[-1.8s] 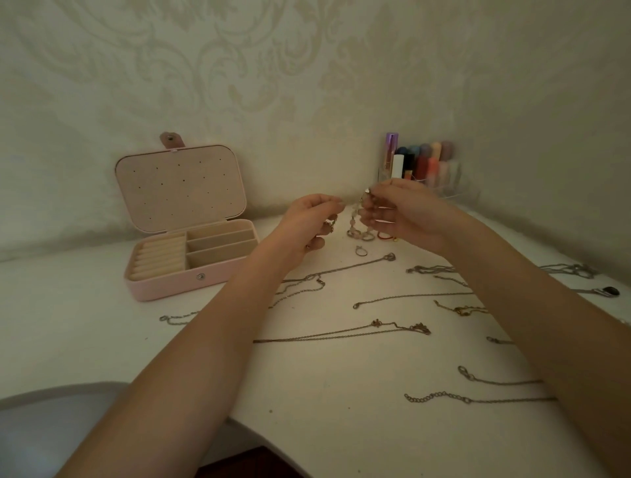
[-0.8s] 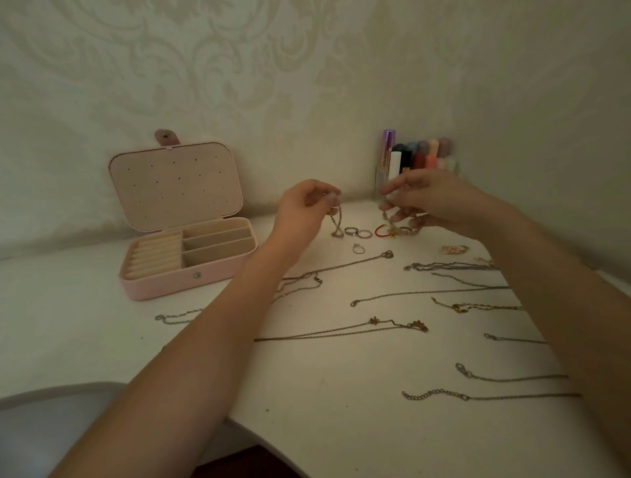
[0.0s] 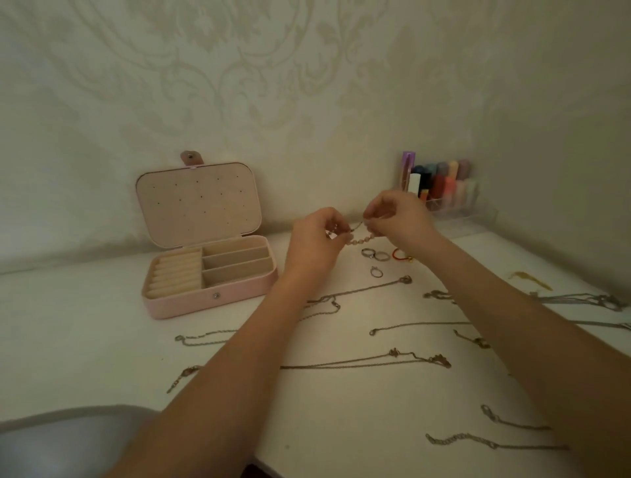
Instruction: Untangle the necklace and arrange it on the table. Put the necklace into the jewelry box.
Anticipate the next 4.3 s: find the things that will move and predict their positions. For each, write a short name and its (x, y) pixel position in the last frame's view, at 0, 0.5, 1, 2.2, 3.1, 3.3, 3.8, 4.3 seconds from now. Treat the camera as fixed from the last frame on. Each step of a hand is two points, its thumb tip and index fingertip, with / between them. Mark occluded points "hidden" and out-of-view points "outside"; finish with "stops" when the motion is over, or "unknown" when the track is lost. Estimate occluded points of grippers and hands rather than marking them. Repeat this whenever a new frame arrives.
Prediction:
pale pink beaded bracelet: (357, 236) (349, 234) hidden hidden hidden hidden hidden (341, 245)
metal link bracelet: (331, 233) (324, 234) (318, 234) (306, 250) stops
silver necklace with small pendant: (355, 291) (355, 291) (355, 291) (355, 291) (399, 244) (394, 245) (385, 233) (276, 209)
left hand: (350, 235)/(348, 230) (323, 222)/(340, 207) (292, 235)/(314, 223) (373, 241)/(377, 233) (382, 239)/(390, 245) (378, 235)/(380, 244) (365, 241)/(373, 250) (238, 237)/(241, 240)
right hand: (368, 223)/(367, 218) (361, 215)/(343, 210) (330, 236)/(324, 230) (398, 265)/(394, 258) (413, 248)/(407, 235) (419, 248)/(410, 245) (444, 195)/(429, 187) (333, 147)/(311, 142)

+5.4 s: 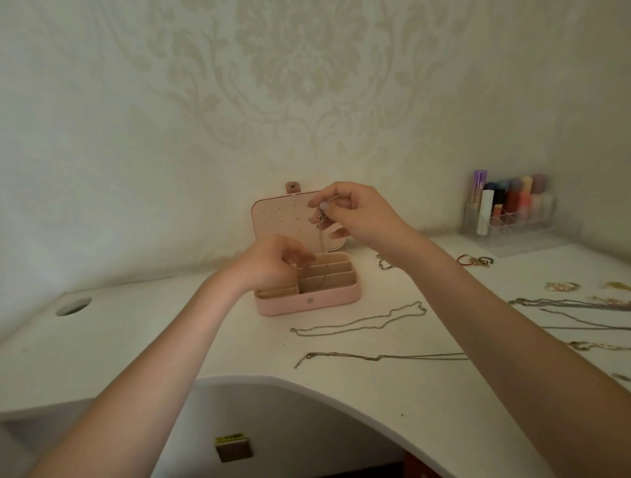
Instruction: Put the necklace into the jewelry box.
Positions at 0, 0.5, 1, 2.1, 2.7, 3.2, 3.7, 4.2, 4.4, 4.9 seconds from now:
pink jewelry box: (306, 269) (306, 269) (306, 269) (306, 269) (306, 269) (306, 269) (306, 269) (306, 269) (312, 270) (341, 300)
silver necklace with small pendant: (321, 237) (334, 265) hidden hidden hidden hidden hidden hidden hidden hidden
silver link chain necklace: (362, 322) (362, 322) (362, 322) (365, 248) (346, 241) (321, 248) (323, 256) (325, 276) (331, 281) hidden
left hand: (299, 272)/(315, 259) (320, 272)/(312, 267) (320, 273)/(337, 271) (353, 268)/(368, 270) (319, 261)/(323, 265) (311, 286)/(323, 272) (313, 264)/(310, 263) (321, 280)/(321, 267) (325, 285)/(326, 274) (352, 305)/(352, 301)
right hand: (324, 205)/(311, 206) (342, 254)/(340, 254) (384, 283)/(391, 275) (391, 222)/(385, 227) (388, 179)/(392, 182) (329, 197)/(334, 199) (349, 229)/(349, 228) (343, 279)/(340, 275) (351, 282)/(348, 279) (386, 306)/(382, 305)

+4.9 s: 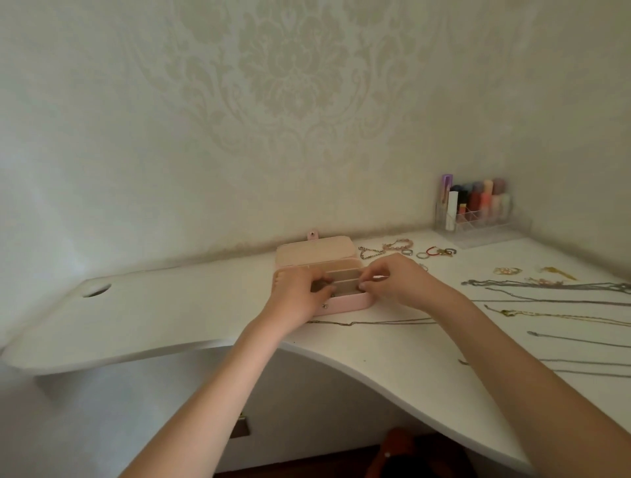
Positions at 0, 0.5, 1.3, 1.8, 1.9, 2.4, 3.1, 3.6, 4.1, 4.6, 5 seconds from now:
dark necklace with flower charms: (380, 322) (380, 322) (380, 322) (353, 286) (344, 251) (312, 233) (350, 249) (344, 255) (340, 271) (344, 287) hidden
left hand: (333, 284)/(333, 282) (328, 284)/(334, 285) (331, 285)/(334, 288) (357, 257)/(368, 265) (340, 248)/(354, 258) (282, 235)/(297, 246) (312, 249)/(316, 249) (322, 275)/(328, 261) (326, 280)/(325, 280) (331, 287)/(335, 286) (375, 275)/(383, 275)
right hand: (360, 285)/(357, 284) (432, 311)/(438, 299) (426, 313)/(428, 315) (356, 232)/(356, 237) (348, 213)/(348, 218) (360, 223)/(354, 228) (374, 193)/(371, 184) (342, 209)/(337, 204) (350, 247)/(343, 240) (364, 278)/(345, 282) (453, 247)/(440, 243)

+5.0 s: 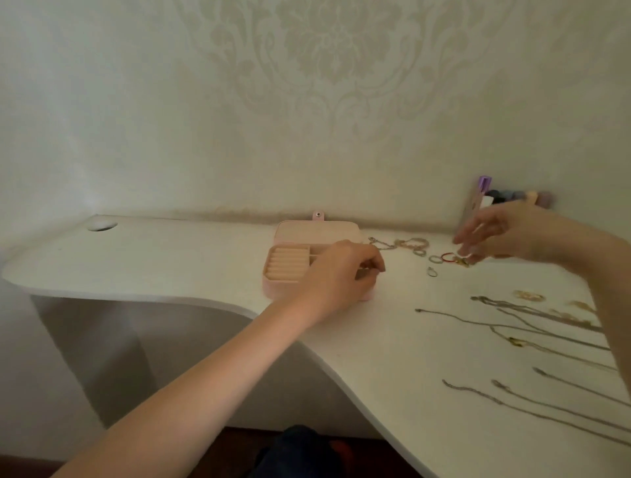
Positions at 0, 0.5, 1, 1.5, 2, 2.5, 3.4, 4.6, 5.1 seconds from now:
silver necklace with ornate pendant: (552, 316) (552, 316) (594, 323) (563, 303) (538, 292) (517, 274) (362, 205) (335, 218) (338, 229)
left hand: (374, 268)/(383, 270) (519, 289)/(530, 288) (511, 301)/(524, 306) (557, 302)/(552, 284) (528, 271)/(526, 286) (509, 248)/(500, 259) (314, 234)/(326, 244) (330, 262)/(324, 264) (326, 256)/(326, 252)
right hand: (470, 255)/(456, 248) outside outside/(620, 315) (553, 290)/(539, 266) (547, 298)/(540, 264) (542, 262)/(534, 264) (411, 170)/(396, 169) (350, 160)/(337, 162) (352, 192)/(340, 199)

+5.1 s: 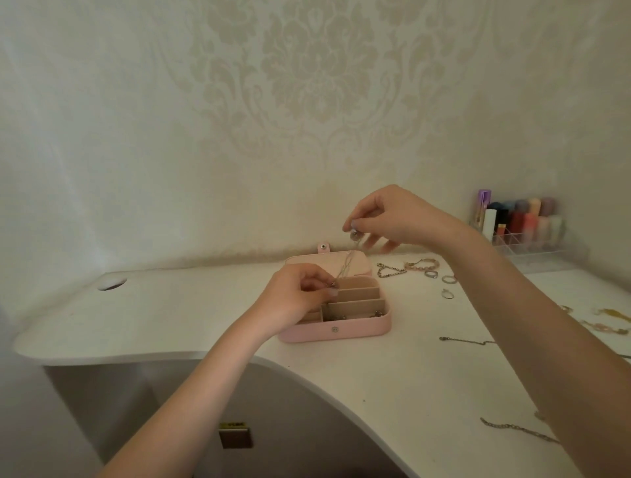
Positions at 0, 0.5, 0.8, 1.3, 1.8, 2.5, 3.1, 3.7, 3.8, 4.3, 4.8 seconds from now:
silver necklace with ornate pendant: (346, 265) (365, 301) (372, 309) hidden hidden hidden hidden hidden hidden hidden hidden
necklace with black round pendant: (473, 342) (473, 342) (473, 342) (473, 342) outside (505, 263) (420, 273) (379, 278) (379, 281) (388, 291) (383, 280)
left hand: (337, 291)/(337, 288) (341, 308)/(354, 308) (353, 298)/(370, 296) (432, 311)/(444, 305) (563, 331)/(582, 330) (508, 290)/(532, 303) (367, 286)/(381, 297) (329, 284)/(339, 286) (332, 291)/(342, 293) (334, 295)/(348, 296) (378, 283)/(388, 278)
right hand: (354, 225)/(344, 233) (368, 291)/(360, 291) (375, 307)/(369, 303) (469, 288)/(462, 286) outside (508, 208)/(502, 207) (477, 231)/(479, 231) (436, 236)/(434, 235) (436, 236)/(434, 236) (434, 235)/(429, 234) (392, 238)/(387, 238)

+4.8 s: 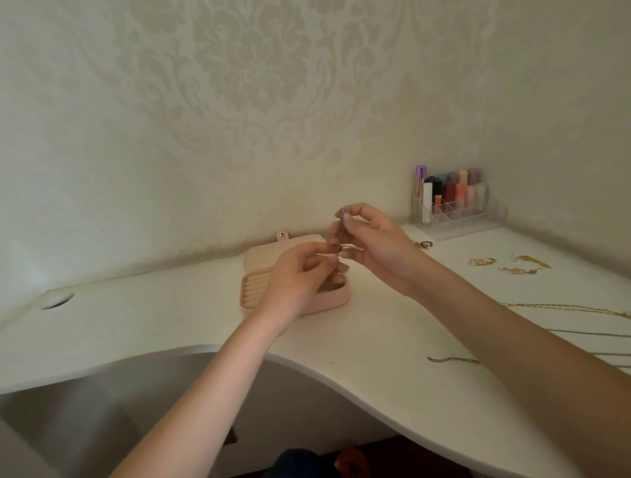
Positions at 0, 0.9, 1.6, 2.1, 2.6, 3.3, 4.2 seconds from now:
necklace with black round pendant: (336, 253) (334, 286) stops
gold chain necklace: (562, 306) (562, 306) (562, 306) (590, 323) (453, 270) (295, 230) (304, 244)
left hand: (333, 257)/(342, 252) (307, 280)/(320, 277) (492, 288)/(516, 284) (482, 299)/(503, 304) (441, 260)/(443, 240) (282, 257)/(292, 264) (293, 275)/(301, 276)
right hand: (341, 215)/(336, 216) (341, 266)/(340, 273) (581, 269)/(574, 271) outside/(627, 314) (452, 204)/(452, 203) (333, 166)/(335, 164) (296, 179)/(297, 177)

